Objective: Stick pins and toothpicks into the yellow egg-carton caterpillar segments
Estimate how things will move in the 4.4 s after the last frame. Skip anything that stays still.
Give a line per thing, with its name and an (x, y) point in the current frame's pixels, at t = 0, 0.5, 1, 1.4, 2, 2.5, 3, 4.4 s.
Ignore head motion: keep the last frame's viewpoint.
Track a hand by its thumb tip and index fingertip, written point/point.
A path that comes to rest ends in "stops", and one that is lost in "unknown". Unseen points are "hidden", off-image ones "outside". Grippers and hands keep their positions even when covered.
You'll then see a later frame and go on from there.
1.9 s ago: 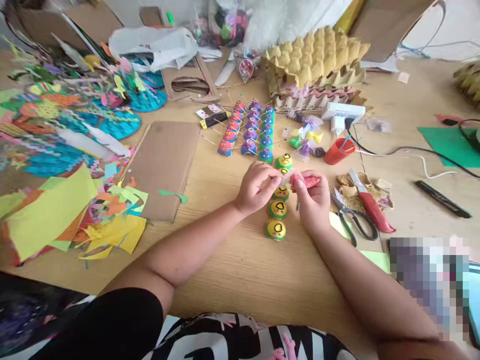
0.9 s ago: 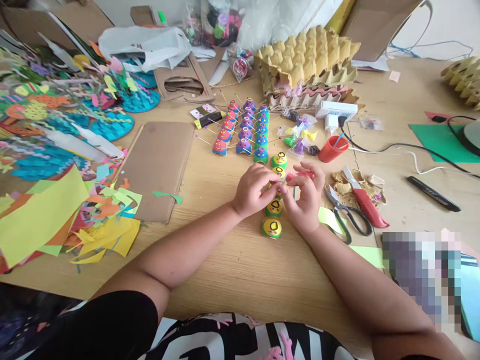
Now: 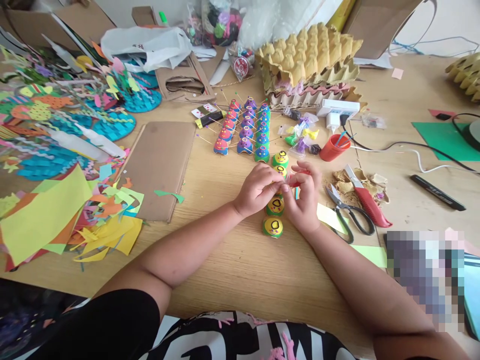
left hand: (285, 184)/(282, 187) (286, 187)/(281, 186) (280, 185)/(276, 189) (279, 187)/(279, 191) (276, 178)/(276, 182) (277, 175)/(274, 175) (281, 180)/(280, 174) (284, 179)/(281, 178)
right hand: (282, 186)/(288, 186) (284, 186)/(284, 185) (283, 190)/(282, 189) (283, 192)/(282, 192) (287, 194)/(293, 179) (290, 180)/(299, 170) (292, 180)/(298, 171) (293, 176)/(302, 175)

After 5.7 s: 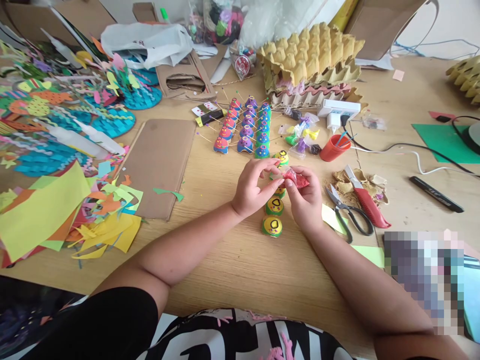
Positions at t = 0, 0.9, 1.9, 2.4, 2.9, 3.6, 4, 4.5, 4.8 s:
small plastic bag of red clay: (297, 180) (297, 184) (293, 182) (310, 178) hidden hidden hidden hidden (323, 196)
left hand: (281, 180)/(276, 160) (282, 181)/(279, 167) (284, 180)/(276, 162) (270, 170)/(269, 154) (258, 156)/(253, 145) (254, 182)/(253, 167) (249, 185)/(248, 170) (245, 187)/(246, 174) (245, 186)/(244, 175)
right hand: (285, 180)/(291, 170) (286, 181)/(287, 174) (290, 177)/(289, 179) (301, 167)/(302, 168) (305, 181)/(306, 169) (289, 196)/(284, 195) (294, 209)/(288, 201) (296, 211)/(290, 204) (295, 212)/(290, 206)

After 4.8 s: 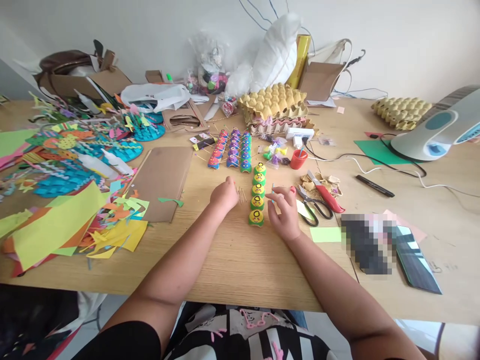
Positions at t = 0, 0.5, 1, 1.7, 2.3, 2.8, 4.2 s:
wooden toothpick: hidden (251, 190) (265, 195) (270, 196) (268, 199) (271, 198) (263, 202)
tiny red clay ball: hidden hidden (261, 182) (259, 191) (258, 200) (258, 199) hidden
left hand: (234, 192)/(233, 184) (252, 189)/(250, 180) (271, 190)/(261, 183) (259, 195)/(256, 196) (261, 202)/(257, 200) (260, 203)/(259, 198) (259, 211)/(266, 199)
right hand: (271, 202)/(265, 196) (261, 206)/(261, 196) (262, 207)/(262, 199) (278, 193)/(278, 198) (274, 195)/(276, 201) (276, 194)/(280, 198) (266, 203)/(266, 208)

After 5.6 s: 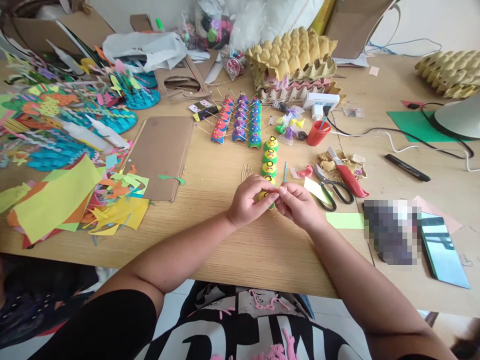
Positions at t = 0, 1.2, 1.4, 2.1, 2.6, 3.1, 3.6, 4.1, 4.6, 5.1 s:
wooden toothpick: (277, 191) (288, 178) (289, 179) (279, 187) (277, 187) (277, 186) (277, 187) (283, 186) stops
left hand: (279, 195)/(277, 194) (267, 178)/(266, 176) (262, 176)/(260, 186) (275, 192)/(281, 185) (275, 190)/(280, 186) (275, 190)/(277, 186) (275, 191)/(275, 188) (277, 190)/(277, 185) (279, 191)/(273, 190) (278, 193)/(276, 189)
right hand: (279, 187)/(281, 202) (298, 174)/(293, 174) (297, 175)/(294, 175) (276, 190)/(274, 192) (279, 187)/(278, 190) (278, 185)/(276, 191) (277, 186)/(277, 192) (297, 172)/(297, 179) (298, 172)/(297, 181) (297, 173)/(294, 183)

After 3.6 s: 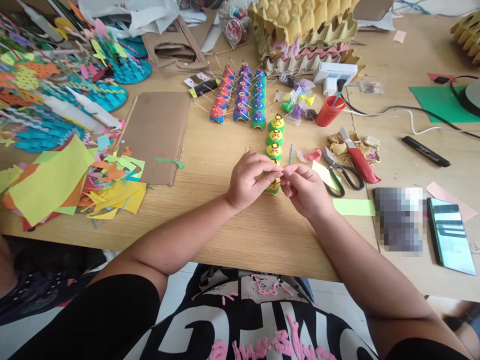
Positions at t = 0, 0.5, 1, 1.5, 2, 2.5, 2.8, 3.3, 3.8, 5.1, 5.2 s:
left hand: (281, 174)/(282, 171) (283, 174)/(283, 168) (285, 175)/(279, 173) (285, 177)/(282, 173) (284, 175)/(280, 169) (284, 173)/(275, 170) (282, 173)/(279, 161) (284, 174)/(281, 166) (280, 166)/(277, 169) (274, 162)/(280, 168) (279, 165)/(278, 170)
right hand: (284, 169)/(283, 176) (308, 153)/(307, 162) (309, 153)/(306, 164) (307, 154)/(303, 166) (304, 155)/(300, 167) (288, 176)/(287, 182) (294, 171)/(290, 178) (297, 169)/(294, 177) (291, 172)/(289, 179) stops

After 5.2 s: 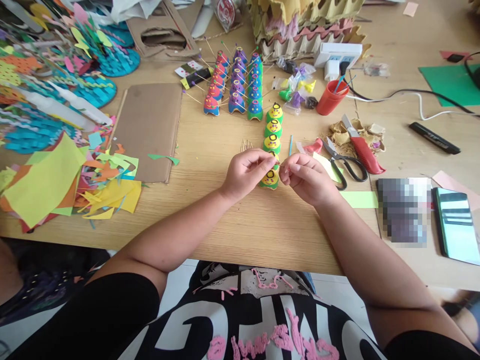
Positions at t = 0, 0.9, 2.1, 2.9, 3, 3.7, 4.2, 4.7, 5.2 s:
wooden toothpick: (283, 163) (283, 159) (259, 142) (248, 128) (247, 121) (260, 111) (263, 113) (263, 116) (266, 116)
left hand: (277, 158)/(276, 164) (278, 159)/(278, 157) (257, 137)/(252, 142) (244, 121)/(240, 129) (243, 115)/(239, 124) (255, 104)/(253, 108) (258, 107)/(258, 110) (260, 110)/(259, 112) (262, 112)/(262, 115)
right hand: (291, 164)/(289, 171) (292, 163)/(289, 170) (304, 140)/(303, 163) (321, 113)/(324, 116) (310, 106)/(312, 101) (279, 120)/(278, 110) (279, 127)/(277, 117) stops

